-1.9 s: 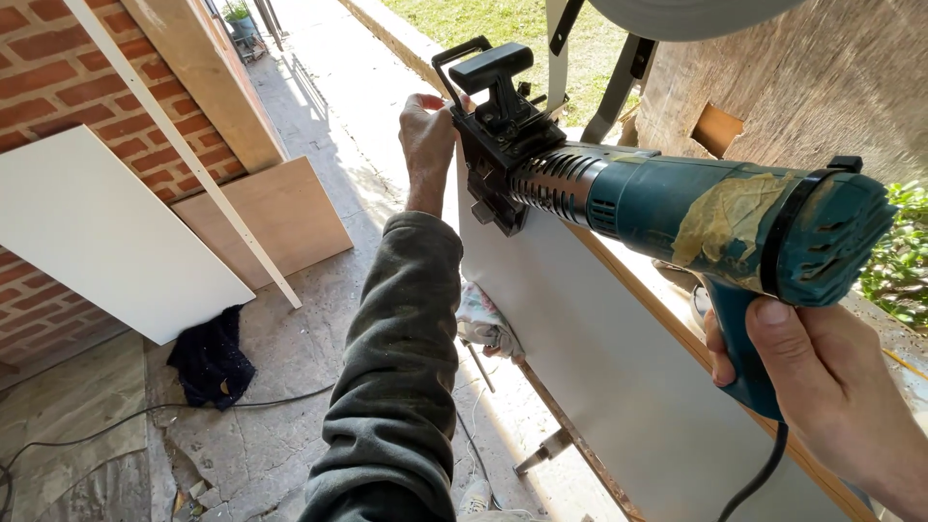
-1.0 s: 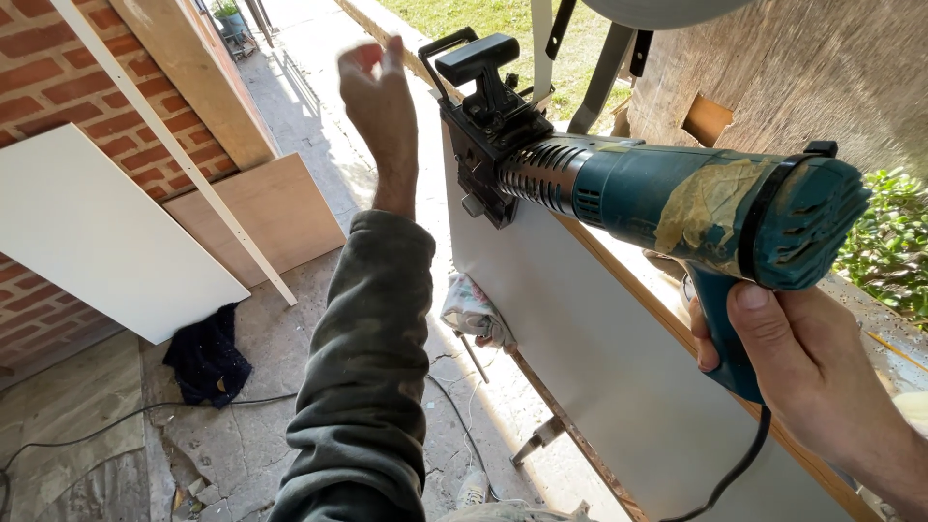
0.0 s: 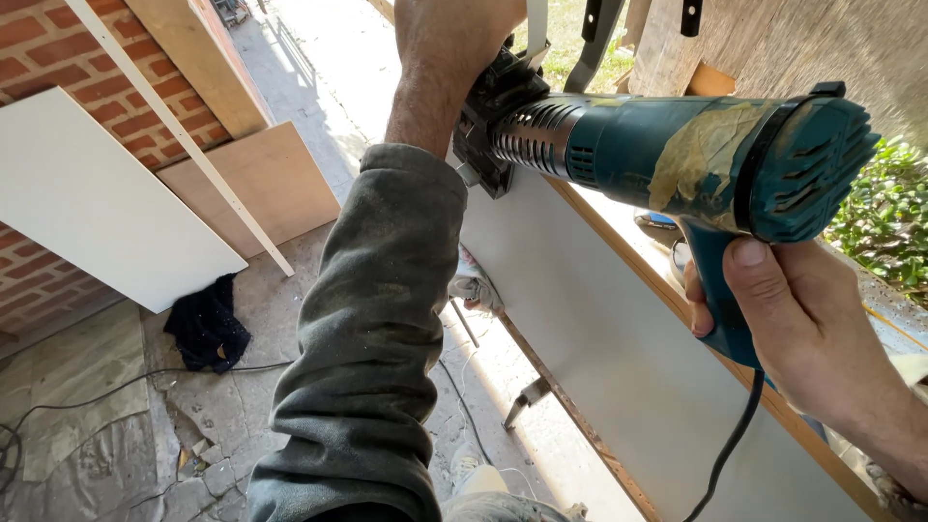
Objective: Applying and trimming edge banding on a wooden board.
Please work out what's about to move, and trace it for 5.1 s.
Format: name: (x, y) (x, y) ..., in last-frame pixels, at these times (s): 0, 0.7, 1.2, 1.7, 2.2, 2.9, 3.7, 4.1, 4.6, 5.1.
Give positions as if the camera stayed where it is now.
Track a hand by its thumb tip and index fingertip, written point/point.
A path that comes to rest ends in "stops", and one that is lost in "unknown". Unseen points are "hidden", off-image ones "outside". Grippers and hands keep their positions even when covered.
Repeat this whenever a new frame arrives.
teal heat-gun edge bander with tape roll: (612, 145) (631, 150) (629, 159) (640, 165) (635, 163) (630, 171) (636, 170) stops
left hand: outside/(484, 7) (512, 12)/(489, 26) (518, 24)/(489, 31) unknown
right hand: (733, 241)/(706, 280) (773, 251)/(724, 259) (770, 257)/(726, 268) (775, 266)/(733, 282) (775, 272)/(737, 297) (771, 275)/(737, 311) (771, 266)/(734, 299) stops

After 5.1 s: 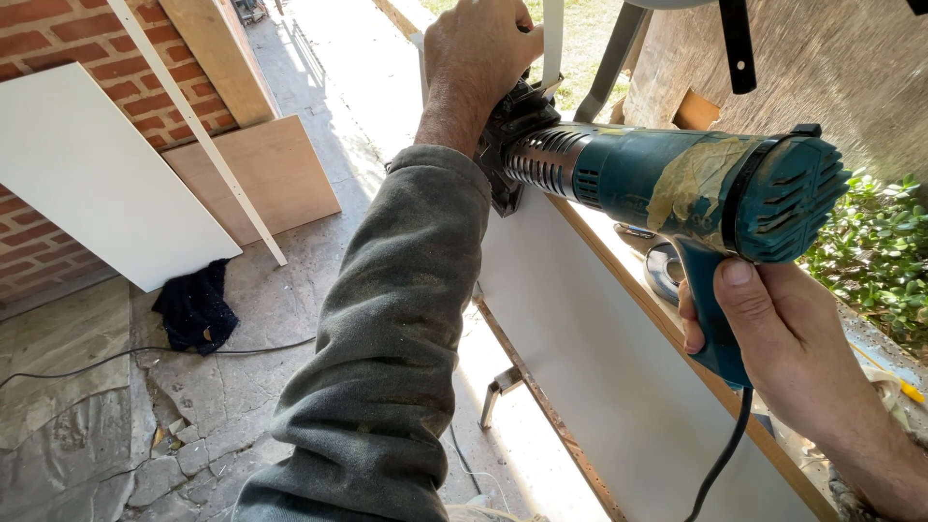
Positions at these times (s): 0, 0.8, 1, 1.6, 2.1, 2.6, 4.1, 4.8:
teal heat-gun edge bander with tape roll: (615, 170) (615, 172) (613, 172) (617, 174) (618, 178) (619, 174) (626, 178) (635, 189)
left hand: (546, 31)/(522, 28) (542, 34)/(521, 29) (538, 35)/(521, 32) (540, 38)/(521, 37) (539, 39)/(523, 39) (544, 37)/(524, 37) (551, 40)/(530, 42) (553, 51)/(534, 49)
right hand: (727, 260)/(694, 299) (730, 261)/(696, 282) (729, 263)/(697, 285) (729, 264)/(701, 298) (731, 268)/(700, 297) (733, 270)/(703, 297) (767, 315)/(710, 303) (797, 328)/(758, 270)

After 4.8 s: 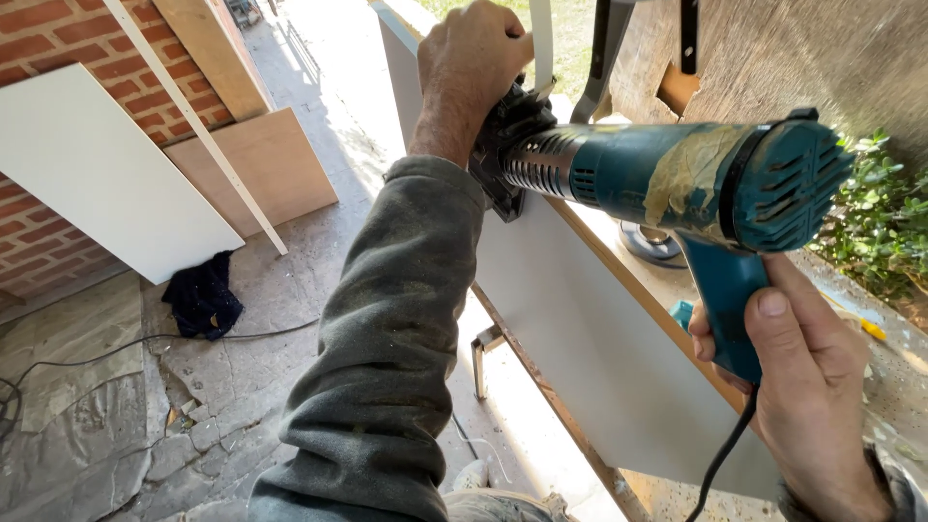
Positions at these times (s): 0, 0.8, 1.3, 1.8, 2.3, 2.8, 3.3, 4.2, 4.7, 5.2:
teal heat-gun edge bander with tape roll: (613, 165) (624, 181) (618, 186) (608, 190) (604, 198) (606, 203) stops
left hand: (532, 33)/(513, 34) (541, 43)/(517, 41) (534, 44)/(517, 45) (536, 50)/(513, 55) (535, 56)/(511, 57) (535, 60)/(510, 61) (536, 61)/(513, 61) (540, 65)/(519, 69) stops
right hand: (764, 290)/(732, 238) (796, 305)/(740, 286) (778, 300)/(736, 269) (765, 343)/(736, 267) (773, 349)/(733, 274) (773, 341)/(724, 284) (782, 349)/(725, 284) (777, 352)/(727, 293) (779, 356)/(731, 297) (781, 359)/(730, 295)

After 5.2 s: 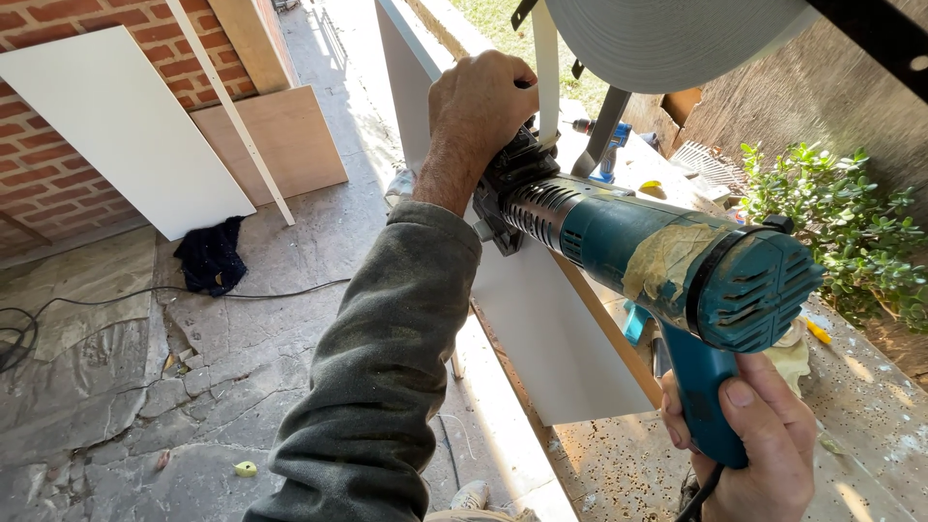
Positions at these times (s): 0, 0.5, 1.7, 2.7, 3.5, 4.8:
teal heat-gun edge bander with tape roll: (596, 228) (598, 230) (600, 267) (600, 271) (598, 271) (589, 252)
left hand: (544, 87)/(527, 87) (544, 91)/(527, 86) (525, 109)/(527, 102) (532, 112)/(525, 103) (532, 116)/(524, 106) (545, 109)/(530, 106)
right hand: (745, 388)/(708, 320) (748, 391)/(709, 327) (762, 440)/(709, 384) (761, 449)/(711, 382) (757, 446)/(707, 379) (722, 419)/(696, 348)

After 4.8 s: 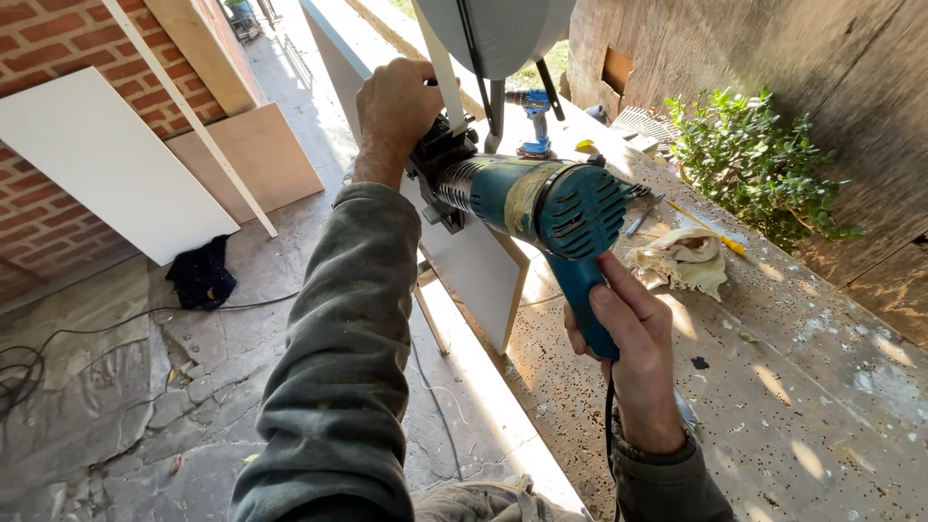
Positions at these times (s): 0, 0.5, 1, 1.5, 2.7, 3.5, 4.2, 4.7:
teal heat-gun edge bander with tape roll: (500, 188) (500, 189) (506, 192) (505, 196) (509, 203) (512, 207) stops
left hand: (454, 80)/(444, 80) (456, 78)/(446, 78) (453, 85)/(445, 76) (453, 93)/(445, 89) (468, 118)/(419, 45) (475, 111)/(398, 78) (458, 115)/(413, 111) (461, 117)/(416, 115)
right hand: (602, 290)/(586, 245) (607, 293)/(589, 246) (618, 299)/(597, 251) (619, 300)/(601, 251) (623, 309)/(604, 259) (630, 315)/(613, 264) stops

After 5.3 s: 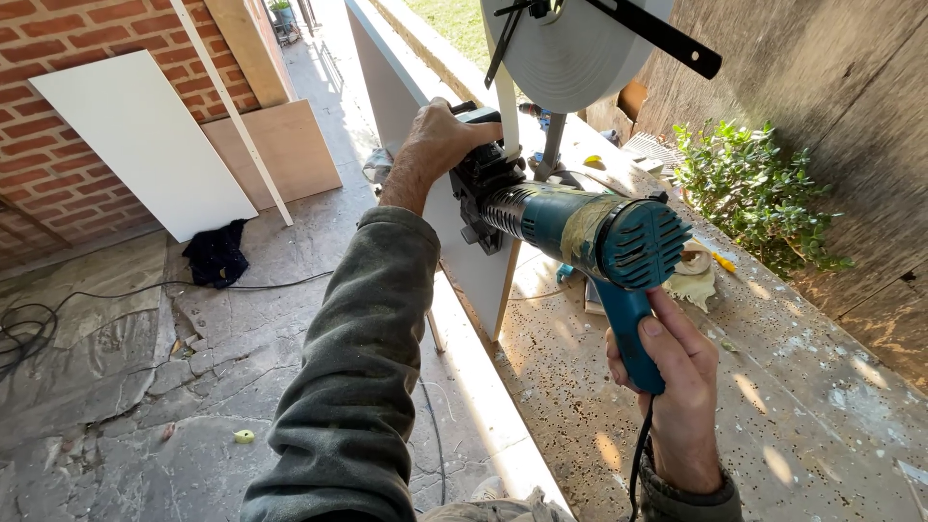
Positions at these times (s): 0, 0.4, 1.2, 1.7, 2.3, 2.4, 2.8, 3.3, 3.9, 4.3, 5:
left hand: (501, 129)/(455, 124) (502, 130)/(457, 125) (504, 131)/(457, 123) (504, 130)/(459, 123) (507, 133)/(462, 121) (508, 131)/(464, 118) (510, 132)/(464, 113) (511, 139)/(464, 86) (511, 124)/(490, 123) stops

